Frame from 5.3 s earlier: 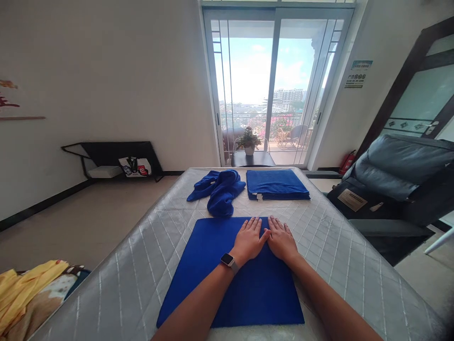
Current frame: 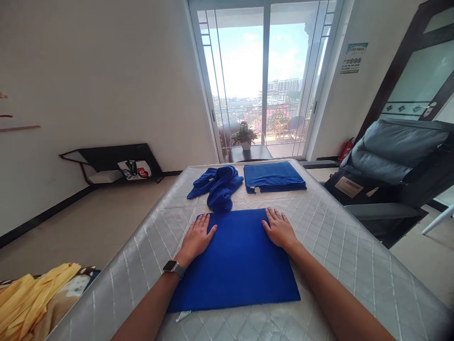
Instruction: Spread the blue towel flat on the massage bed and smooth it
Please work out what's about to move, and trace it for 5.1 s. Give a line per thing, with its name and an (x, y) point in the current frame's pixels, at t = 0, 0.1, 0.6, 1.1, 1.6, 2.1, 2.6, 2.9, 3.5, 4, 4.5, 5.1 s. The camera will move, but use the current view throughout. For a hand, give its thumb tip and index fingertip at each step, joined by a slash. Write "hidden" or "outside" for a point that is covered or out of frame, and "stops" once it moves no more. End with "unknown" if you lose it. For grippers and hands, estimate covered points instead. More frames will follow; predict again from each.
left hand: (215, 227)/(209, 216) (214, 227)/(208, 216) (269, 222)/(266, 212) (246, 223)/(241, 213) (216, 224)/(208, 214) (210, 224)/(203, 215) (232, 231)/(230, 219) (275, 235)/(270, 221) (205, 240)/(196, 227) (204, 240)/(196, 227) (277, 257)/(272, 235) (211, 264)/(204, 243)
right hand: (264, 221)/(267, 209) (263, 221)/(266, 210) (266, 223)/(267, 210) (264, 221)/(268, 209) (264, 221)/(268, 209) (265, 222)/(269, 210) (264, 231)/(270, 218) (268, 233)/(268, 219) (266, 231)/(270, 217) (268, 248)/(272, 230) stops

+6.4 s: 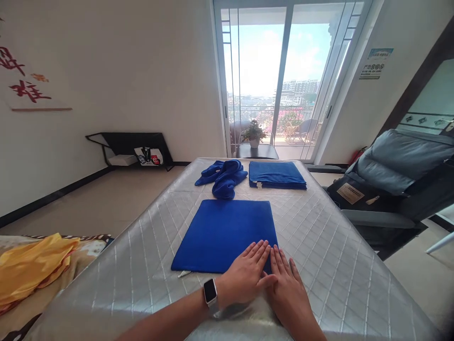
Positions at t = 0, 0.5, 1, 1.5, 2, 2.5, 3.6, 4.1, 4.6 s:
left hand: (273, 282)/(274, 248) (193, 267)/(189, 244) (185, 267)/(183, 245) (183, 268)/(180, 245) (272, 247)/(270, 224) (234, 238)/(232, 220) (204, 231)/(200, 215) (273, 222)/(272, 210) (233, 214)/(229, 204)
right hand: (263, 273)/(268, 251) (260, 273)/(270, 251) (262, 273)/(270, 252) (256, 233)/(264, 219) (263, 237)/(264, 221) (261, 233)/(266, 219) (260, 215)/(266, 205) (265, 220)/(265, 207) (261, 215)/(266, 205)

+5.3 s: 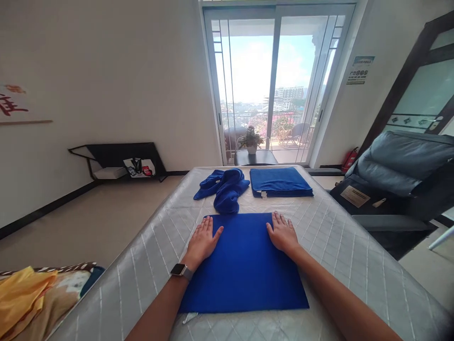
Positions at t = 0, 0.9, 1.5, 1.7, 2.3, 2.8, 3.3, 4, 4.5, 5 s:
left hand: (221, 229)/(211, 217) (281, 229)/(277, 218) (229, 223)/(221, 215) (218, 224)/(210, 215) (220, 224)/(209, 215) (219, 224)/(209, 215) (278, 250)/(272, 230) (223, 231)/(215, 220) (219, 232)/(209, 222) (217, 233)/(206, 222)
right hand: (268, 223)/(273, 213) (274, 228)/(274, 214) (271, 225)/(274, 214) (271, 225)/(274, 214) (271, 225)/(274, 213) (270, 231)/(275, 219) (271, 233)/(274, 220) unknown

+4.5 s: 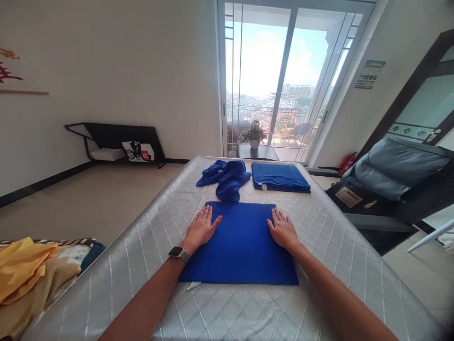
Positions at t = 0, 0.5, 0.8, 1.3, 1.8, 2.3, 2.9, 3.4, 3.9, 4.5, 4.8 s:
left hand: (221, 218)/(211, 208) (219, 219)/(208, 208) (247, 229)/(243, 211) (264, 233)/(258, 218) (210, 237)/(202, 221) (214, 235)/(205, 217) (282, 260)/(277, 236) (202, 262)/(199, 238) (201, 266)/(198, 241) (291, 289)/(291, 255) (251, 275)/(251, 246)
right hand: (269, 220)/(273, 210) (270, 230)/(276, 218) (270, 229)/(275, 217) (272, 230)/(276, 218) (272, 229)/(276, 217) (273, 253)/(278, 235) (276, 255)/(277, 237) (274, 253)/(278, 235) (279, 277)/(282, 256) stops

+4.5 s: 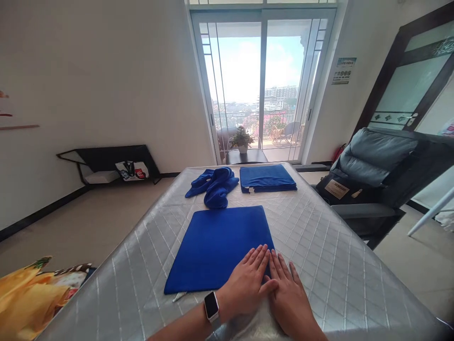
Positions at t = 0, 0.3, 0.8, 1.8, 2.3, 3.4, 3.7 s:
left hand: (273, 286)/(273, 252) (237, 278)/(236, 249) (192, 290)/(185, 263) (220, 287)/(221, 256) (261, 255)/(259, 232) (205, 257)/(198, 238) (196, 250)/(189, 235)
right hand: (266, 278)/(267, 256) (264, 277)/(267, 255) (265, 276)/(268, 255) (256, 241)/(261, 226) (259, 243)/(259, 228) (254, 227)/(260, 215) (255, 227)/(261, 216)

